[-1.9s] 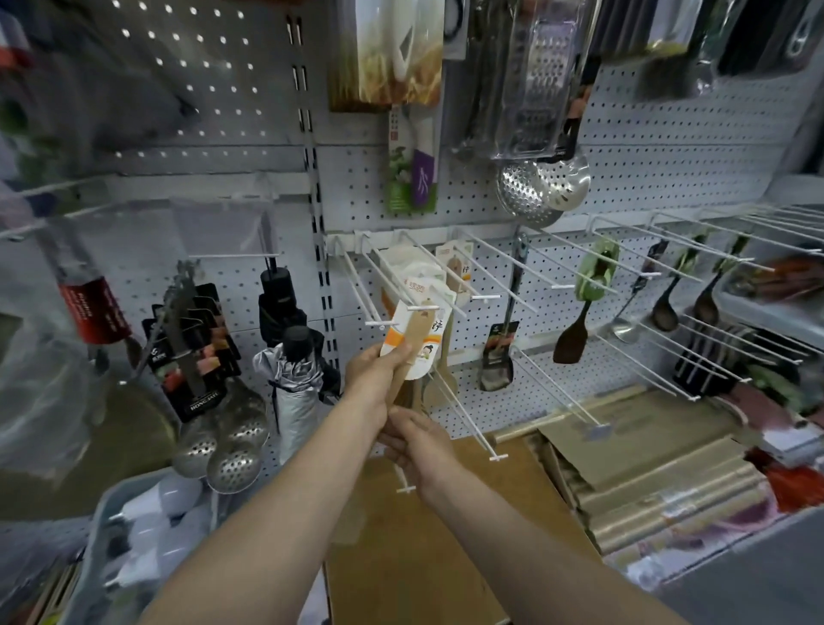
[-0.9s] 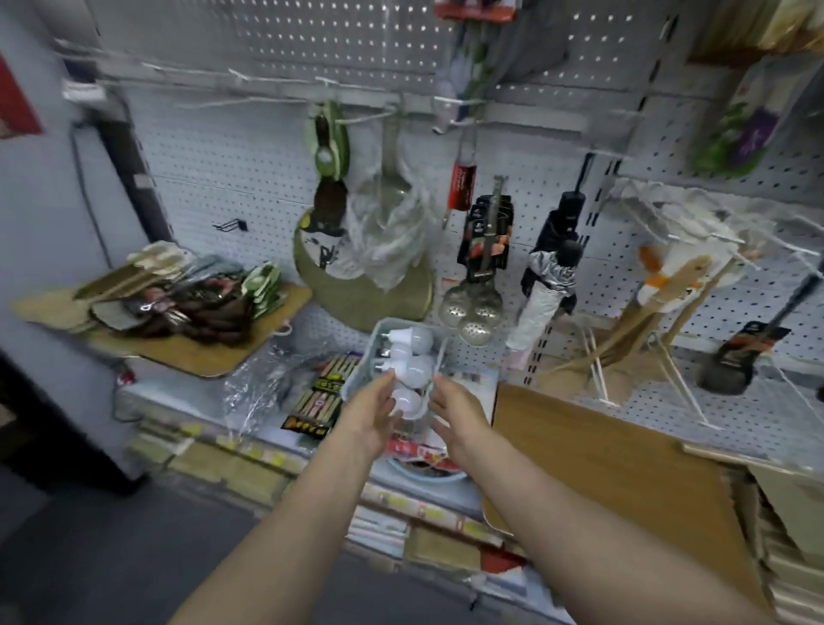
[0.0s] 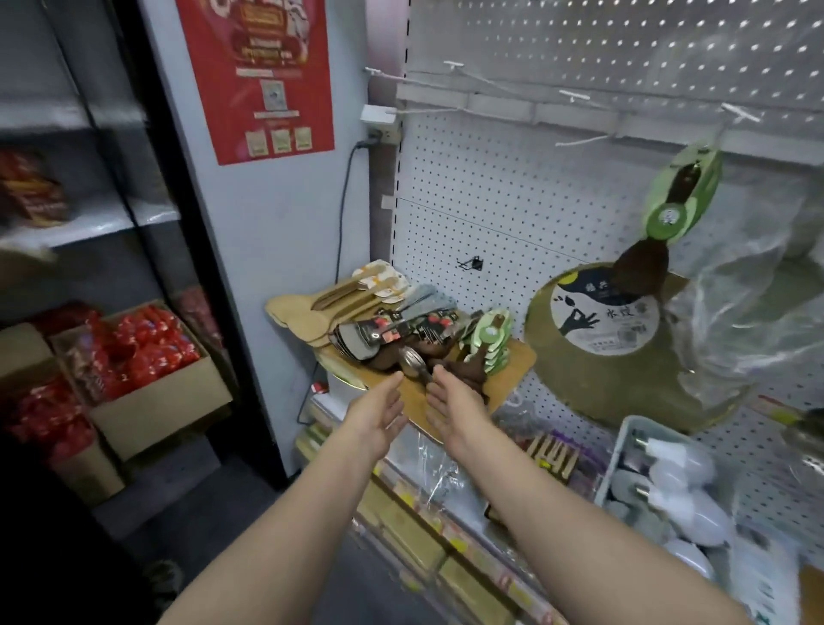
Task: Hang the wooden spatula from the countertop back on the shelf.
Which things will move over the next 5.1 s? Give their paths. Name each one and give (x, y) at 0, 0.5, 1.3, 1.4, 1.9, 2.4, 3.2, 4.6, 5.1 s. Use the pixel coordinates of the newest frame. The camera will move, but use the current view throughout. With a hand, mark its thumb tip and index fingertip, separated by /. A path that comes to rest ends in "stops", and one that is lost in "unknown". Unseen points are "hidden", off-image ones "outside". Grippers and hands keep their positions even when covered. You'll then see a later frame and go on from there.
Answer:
wooden spatula with white and orange card: (350, 309) (350, 309) (350, 309) (350, 309) (347, 313) (351, 308) (487, 440) outside outside
left hand: (407, 374)/(401, 385) (349, 275)/(349, 280) (373, 271)/(374, 284) (374, 267)/(375, 284) (370, 266)/(372, 276) (367, 254)/(372, 260) (533, 350)/(529, 354) unknown
right hand: (431, 369)/(428, 376) (378, 287)/(374, 298) (362, 279)/(357, 285) (364, 280)/(357, 287) (348, 284)/(345, 293) (349, 288)/(346, 289) (478, 428)/(477, 425) unknown

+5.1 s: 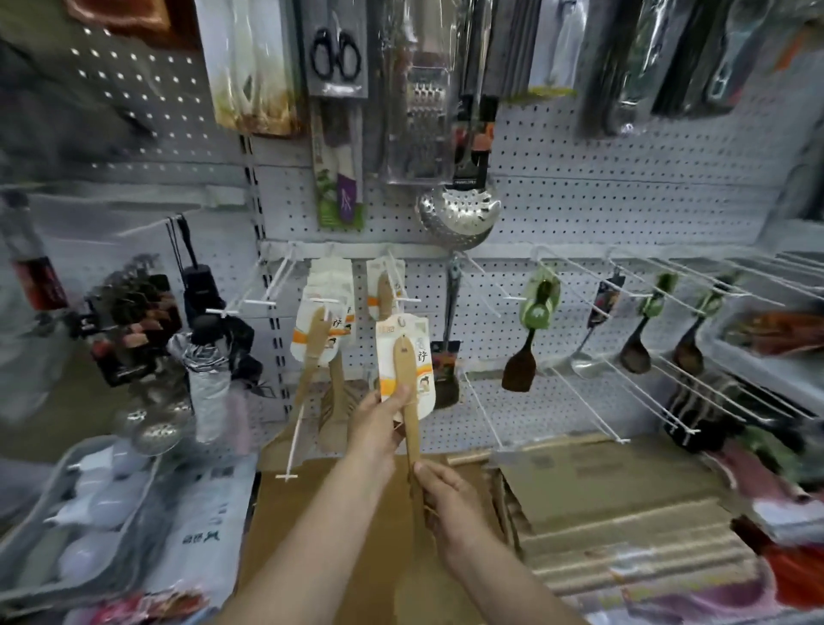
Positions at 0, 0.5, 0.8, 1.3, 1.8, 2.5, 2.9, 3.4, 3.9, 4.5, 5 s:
wooden spatula with white and orange card: (415, 477) (402, 425) (392, 398) (393, 392) (382, 363) stops
left hand: (411, 387)/(409, 388) (402, 345)/(398, 347) (392, 329)/(393, 326) (391, 339)/(394, 347) (359, 384)/(360, 400) outside outside outside outside outside outside
right hand: (409, 470)/(406, 467) (399, 412)/(395, 412) (391, 384)/(386, 384) (398, 387)/(394, 387) (388, 391)/(392, 390) outside outside outside outside outside outside

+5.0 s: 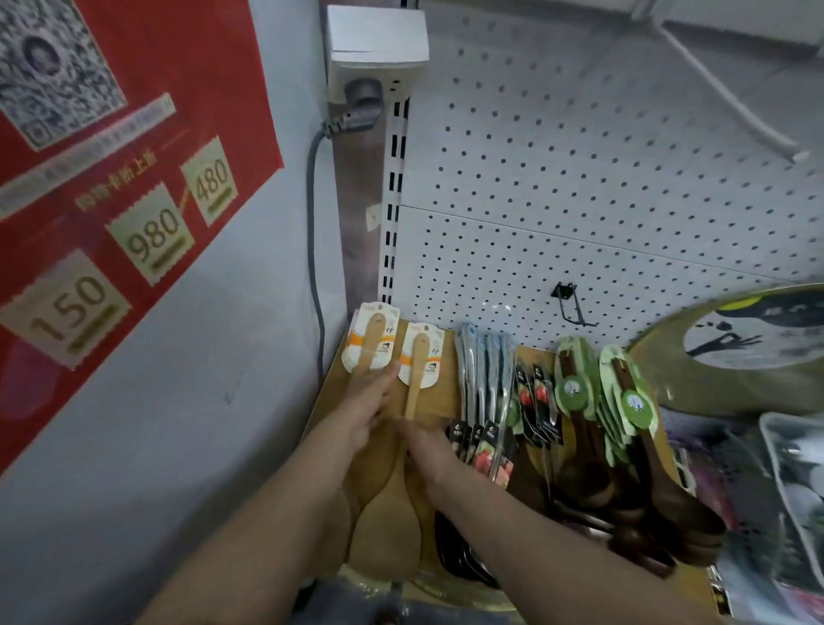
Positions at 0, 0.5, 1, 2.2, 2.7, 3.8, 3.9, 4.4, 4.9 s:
wooden spatula with white and orange card: (402, 451) (400, 451) (400, 456) outside outside outside outside outside outside
left hand: (402, 360)/(395, 366) (400, 357)/(396, 369) (395, 360)/(402, 367) outside outside outside outside outside outside
right hand: (393, 418)/(388, 420) (393, 427)/(387, 422) (400, 437)/(414, 424) outside outside outside outside outside outside

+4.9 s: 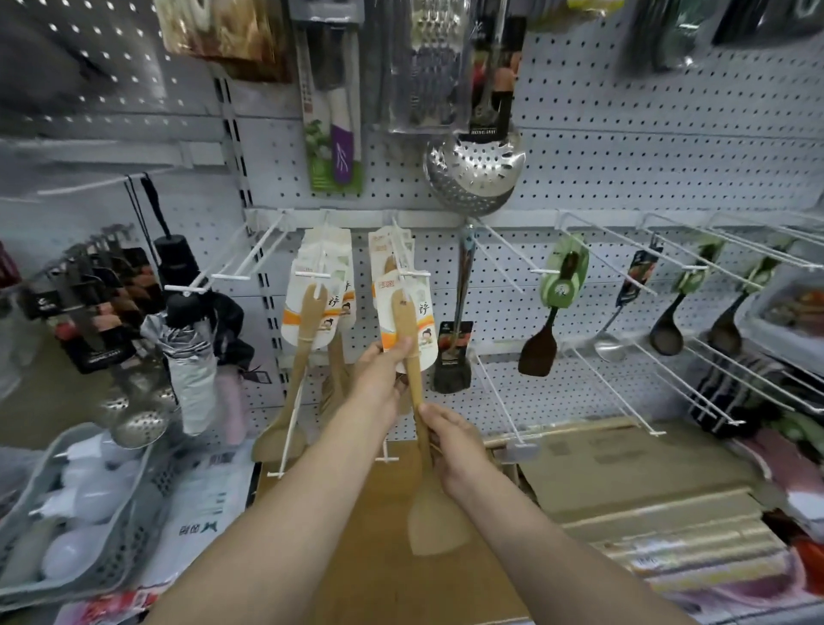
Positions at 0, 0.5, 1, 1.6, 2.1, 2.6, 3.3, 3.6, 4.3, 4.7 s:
wooden spatula with white and orange card: (420, 423) (400, 362) (376, 357) stops
left hand: (412, 341)/(411, 341) (402, 311)/(396, 306) (378, 338)/(375, 343) (137, 513)/(153, 518) outside outside outside outside outside outside
right hand: (415, 408)/(412, 408) (401, 363)/(397, 364) (397, 360)/(404, 355) (196, 494)/(203, 499) outside outside outside outside outside outside

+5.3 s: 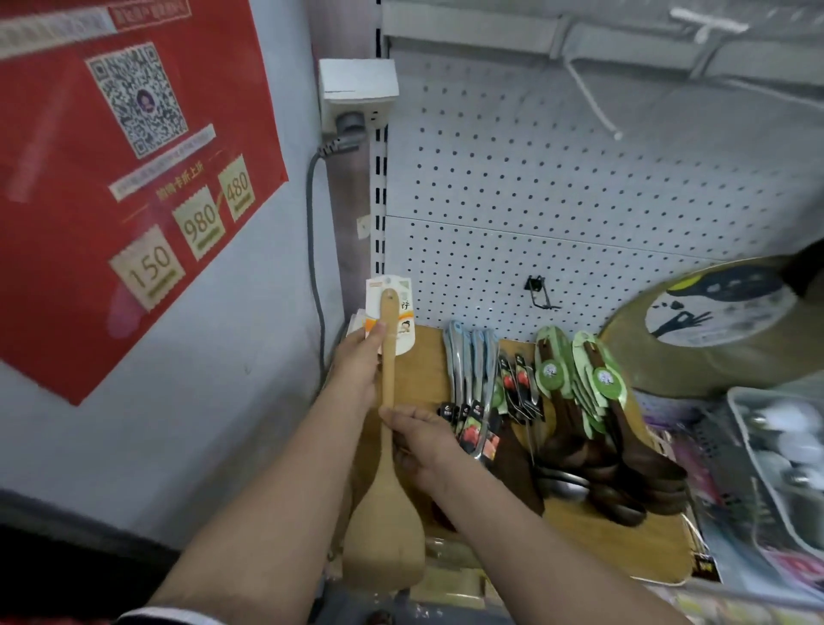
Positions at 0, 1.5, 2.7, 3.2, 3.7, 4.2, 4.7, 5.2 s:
wooden spatula with white and orange card: (386, 438) outside outside outside outside outside outside hidden
left hand: (387, 324)/(393, 329) outside outside outside outside outside outside outside
right hand: (374, 418)/(381, 417) outside outside outside outside outside outside outside

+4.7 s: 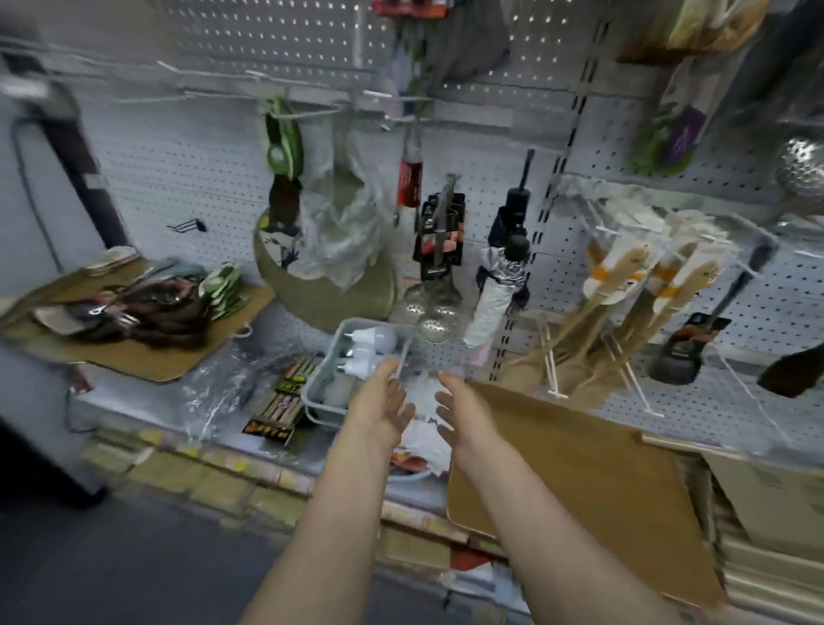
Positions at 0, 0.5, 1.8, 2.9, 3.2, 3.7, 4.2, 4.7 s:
wooden spatula with white and orange card: hidden (51, 288) (51, 288) (45, 298) (43, 297) (52, 298) (103, 344) (231, 434)
left hand: (402, 359)/(402, 367) (101, 347)/(105, 356) (23, 231)/(23, 234) (54, 237)/(66, 244) (58, 236)/(71, 241) (78, 230)/(87, 237) (137, 265)/(139, 266) (291, 343)/(288, 347)
right hand: (436, 373)/(435, 381) (134, 344)/(148, 352) (52, 242)/(66, 254) (44, 276)/(52, 282) (37, 272)/(43, 277) (35, 268)/(41, 270) (85, 317)/(88, 320) (225, 404)/(224, 408)

